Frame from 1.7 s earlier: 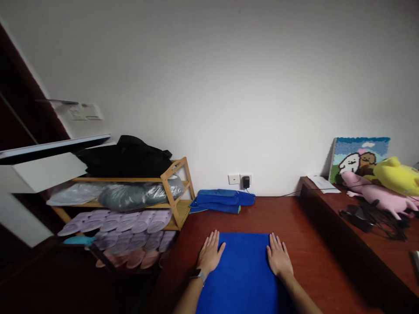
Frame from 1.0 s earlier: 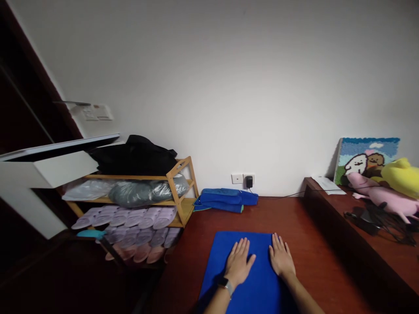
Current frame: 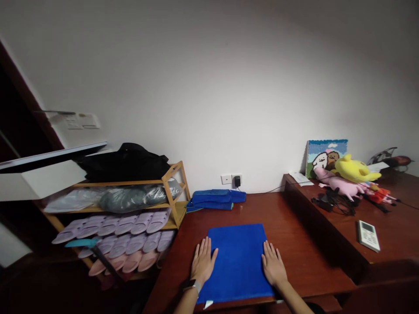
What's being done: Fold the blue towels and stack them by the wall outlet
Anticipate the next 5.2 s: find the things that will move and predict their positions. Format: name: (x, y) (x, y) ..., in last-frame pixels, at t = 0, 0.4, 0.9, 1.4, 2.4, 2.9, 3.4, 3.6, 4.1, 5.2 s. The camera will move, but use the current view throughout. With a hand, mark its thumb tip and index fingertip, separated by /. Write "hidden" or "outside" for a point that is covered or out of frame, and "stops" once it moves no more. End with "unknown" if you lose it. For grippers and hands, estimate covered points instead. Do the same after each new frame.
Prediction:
left hand: (219, 249)/(213, 237) (259, 264)/(257, 246) (215, 273)/(210, 256) (215, 273)/(210, 256) (227, 276)/(225, 258) (213, 278)/(211, 260) (211, 278)/(210, 260) (225, 264)/(224, 248) (237, 252)/(234, 240) (218, 246)/(213, 235)

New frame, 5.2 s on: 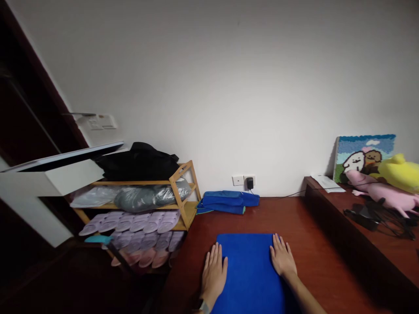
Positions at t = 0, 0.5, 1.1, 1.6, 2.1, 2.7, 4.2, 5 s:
left hand: (228, 255)/(224, 241) (264, 247)/(262, 234) (227, 240)/(224, 230) (268, 247)/(265, 235) (229, 241)/(225, 231) (269, 253)/(267, 240) (234, 263)/(229, 245) (235, 260)/(230, 245)
right hand: (271, 246)/(274, 235) (272, 247)/(274, 236) (272, 246)/(275, 235) (272, 247)/(274, 236) (271, 245)/(275, 235) (272, 248)/(273, 236) (272, 245)/(275, 235) (275, 268)/(280, 253)

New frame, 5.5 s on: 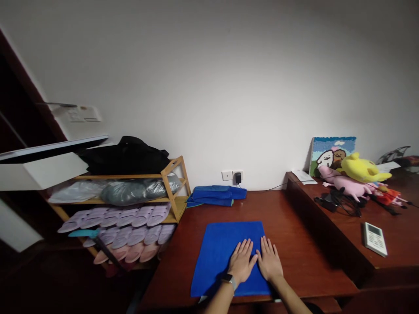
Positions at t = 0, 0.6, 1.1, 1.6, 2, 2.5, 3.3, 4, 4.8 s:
left hand: (256, 254)/(255, 240) (221, 255)/(217, 241) (229, 254)/(229, 239) (238, 260)/(235, 245) (205, 263)/(204, 249) (223, 267)/(222, 249) (207, 283)/(204, 260) (204, 286)/(202, 263) (248, 238)/(248, 228)
right hand: (258, 251)/(261, 238) (257, 253)/(262, 241) (259, 260)/(263, 246) (259, 261)/(263, 247) (259, 261)/(263, 247) (261, 279)/(263, 262) (261, 279)/(263, 262) (253, 231)/(256, 222) (254, 231)/(257, 222)

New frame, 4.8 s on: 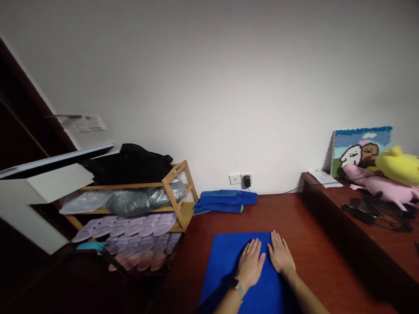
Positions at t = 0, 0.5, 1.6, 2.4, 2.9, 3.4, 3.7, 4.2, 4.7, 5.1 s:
left hand: (263, 254)/(261, 241) (238, 244)/(234, 231) (207, 273)/(207, 274) unknown

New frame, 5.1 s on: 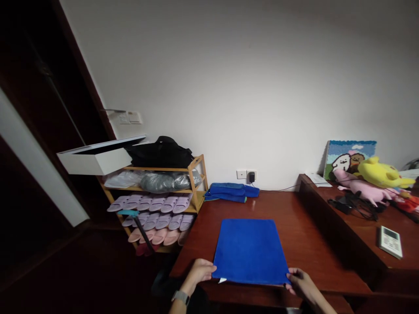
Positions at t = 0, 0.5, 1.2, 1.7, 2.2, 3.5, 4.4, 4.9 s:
right hand: (284, 273)/(287, 273) (285, 273)/(288, 271) (285, 271)/(288, 269) (285, 268)/(283, 264) (276, 264)/(277, 250) (269, 231)/(270, 223) unknown

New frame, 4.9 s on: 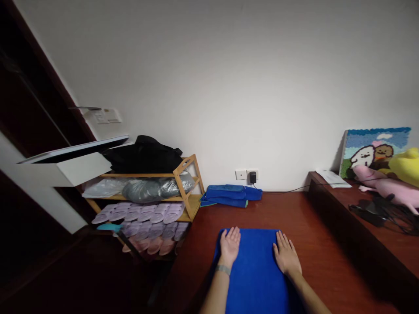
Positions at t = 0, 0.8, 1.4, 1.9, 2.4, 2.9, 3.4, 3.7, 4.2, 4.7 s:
left hand: (227, 230)/(231, 226) (223, 235)/(225, 230) (224, 248)/(229, 242) (257, 250)/(265, 244) (225, 253)/(230, 247) (226, 259)/(234, 248) (237, 272)/(241, 261) (205, 289)/(206, 273) (275, 291)/(279, 280) (202, 290)/(201, 278)
right hand: (274, 245)/(278, 234) (274, 244)/(277, 233) (273, 245)/(277, 233) (280, 265)/(283, 251) (279, 266)/(281, 251) (279, 269)/(283, 253) (278, 278)/(282, 261) (279, 278)/(283, 261) (284, 308)/(281, 286) (284, 302)/(285, 279)

